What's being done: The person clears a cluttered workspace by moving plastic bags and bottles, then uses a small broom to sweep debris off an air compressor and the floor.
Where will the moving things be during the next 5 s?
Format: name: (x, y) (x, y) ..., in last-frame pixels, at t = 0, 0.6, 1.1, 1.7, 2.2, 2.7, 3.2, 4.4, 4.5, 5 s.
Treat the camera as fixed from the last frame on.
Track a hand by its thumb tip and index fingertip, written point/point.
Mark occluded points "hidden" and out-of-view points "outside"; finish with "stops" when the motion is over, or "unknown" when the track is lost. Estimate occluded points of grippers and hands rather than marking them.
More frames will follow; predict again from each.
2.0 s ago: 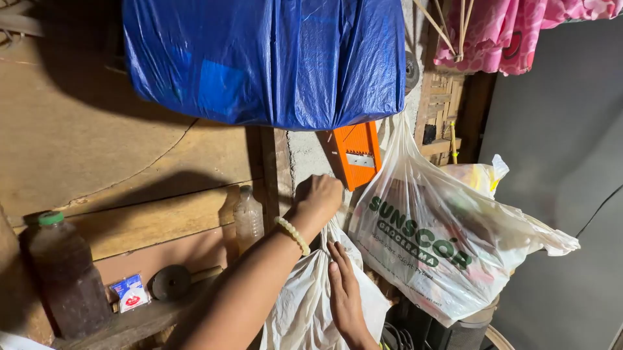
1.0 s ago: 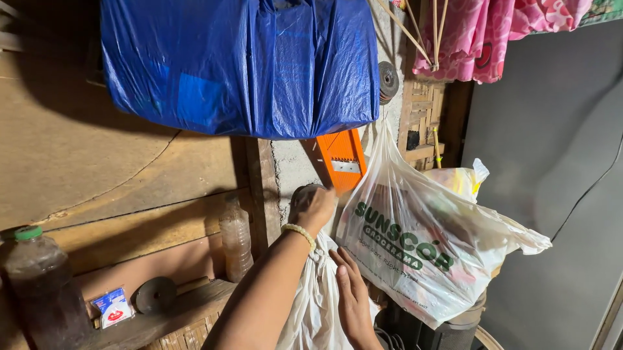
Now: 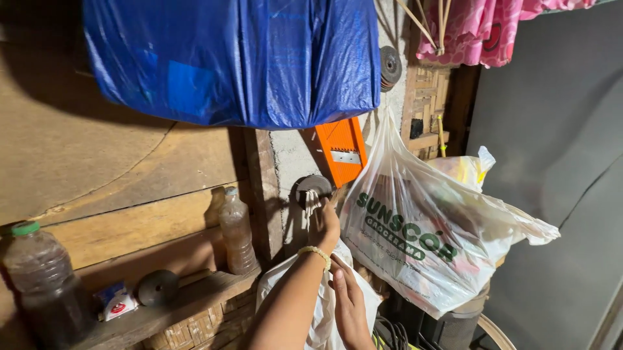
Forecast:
small stick hand broom: (336, 197) (251, 157) (239, 201) (145, 78) outside outside outside outside outside outside
left hand: (329, 201)/(330, 210) (235, 162)/(237, 171) (213, 204)/(213, 205) (44, 89)/(132, 62) outside outside outside outside outside outside
right hand: (340, 270)/(330, 257) (338, 271)/(320, 266) (300, 280)/(284, 278) (150, 220)/(183, 133) (86, 154)/(77, 29) (2, 154)/outside (37, 258)/outside (19, 175)/outside outside outside

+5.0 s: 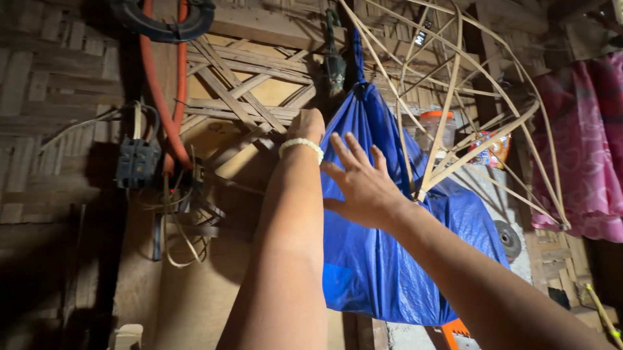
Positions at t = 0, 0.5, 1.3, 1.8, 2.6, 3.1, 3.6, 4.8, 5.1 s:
small stick hand broom: (321, 80) (329, 61) (265, 112) (259, 194) (249, 329) outside outside outside outside
left hand: (310, 106)/(312, 115) (321, 100)/(319, 94) (280, 112)/(282, 120) (271, 176)/(267, 172) outside outside outside outside outside
right hand: (325, 207)/(321, 163) (333, 207)/(325, 171) (336, 216)/(318, 188) (287, 254)/(265, 187) outside/(289, 296) outside/(323, 338) outside outside outside

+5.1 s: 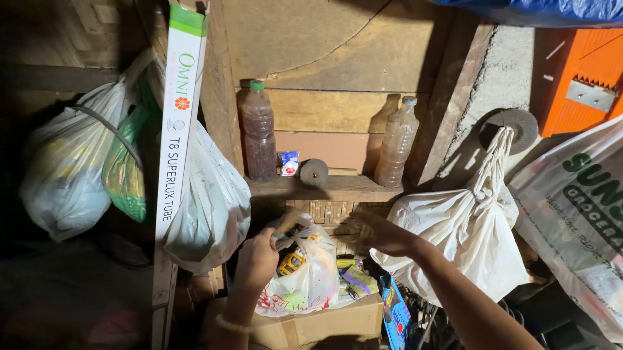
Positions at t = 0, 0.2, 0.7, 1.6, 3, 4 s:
small stick hand broom: (287, 223) (251, 213) (256, 200) (288, 204) (342, 263) (358, 310)
left hand: (267, 241)/(268, 234) (250, 232)/(252, 233) (245, 205)/(243, 206) (279, 227)/(284, 227) (342, 278)/(340, 285) (354, 309)/(357, 308)
right hand: (358, 245)/(351, 212) (344, 245)/(340, 215) (337, 254)/(329, 226) (348, 258)/(335, 233) (379, 327)/(377, 307) (359, 295)/(358, 282)

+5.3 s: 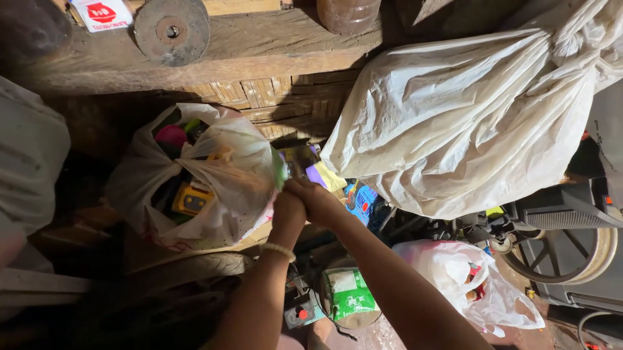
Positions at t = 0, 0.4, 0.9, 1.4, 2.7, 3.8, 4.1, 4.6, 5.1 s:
small stick hand broom: (295, 170) (310, 164) (287, 186) (187, 266) (289, 305) outside outside (330, 348) outside
left hand: (294, 193)/(297, 199) (303, 186)/(303, 191) (290, 220)/(290, 221) (188, 302)/(193, 306) (264, 338)/(267, 335) outside outside outside outside
right hand: (293, 221)/(286, 192) (299, 200)/(294, 183) (281, 241)/(277, 208) (166, 324)/(145, 307) outside/(240, 349) outside outside outside outside

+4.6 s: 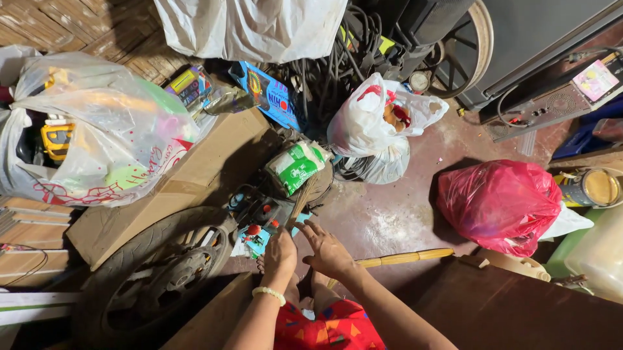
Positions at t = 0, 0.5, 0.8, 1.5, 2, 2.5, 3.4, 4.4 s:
small stick hand broom: (298, 208) (313, 230) (287, 225) (333, 177) (311, 209) (234, 202) (230, 179) (335, 232)
left hand: (285, 236)/(288, 242) (302, 252)/(297, 255) (274, 239)/(267, 244) (335, 203)/(332, 208) (305, 242)/(299, 232) (222, 236)/(220, 221) (215, 179)/(221, 169) (327, 247)/(327, 237)
right hand: (305, 262)/(296, 224) (310, 269)/(293, 231) (316, 265)/(309, 220) (332, 256)/(344, 219) (315, 278)/(328, 236) (267, 300)/(268, 256) (281, 242)/(277, 227) (336, 227)/(339, 217)

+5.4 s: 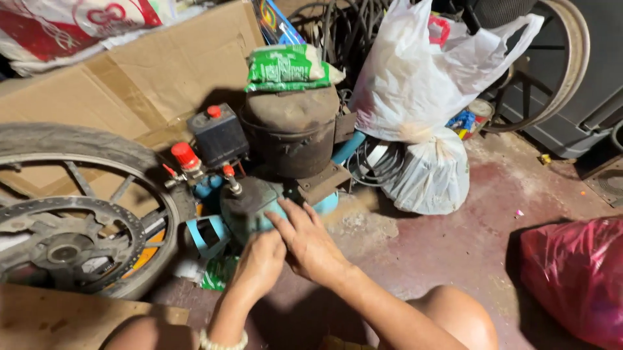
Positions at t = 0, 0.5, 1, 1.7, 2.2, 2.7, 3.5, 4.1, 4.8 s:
small stick hand broom: (331, 187) (335, 188) (244, 210) (249, 201) (250, 209) (253, 208) (216, 226) (214, 261) (213, 198)
left hand: (277, 232)/(276, 232) (282, 215)/(289, 202) (224, 246)/(222, 233) (256, 233)/(259, 233) (241, 243)/(240, 234) (233, 256)/(232, 248) (194, 257)/(194, 251) (200, 282)/(204, 283) (203, 241)/(198, 228)
right hand: (292, 254)/(268, 211) (287, 229)/(276, 186) (280, 274)/(257, 238) (285, 268)/(260, 227) (287, 259)/(262, 219) (264, 268)/(235, 245) (266, 276)/(243, 256) (267, 270)/(244, 252) (278, 276)/(263, 260)

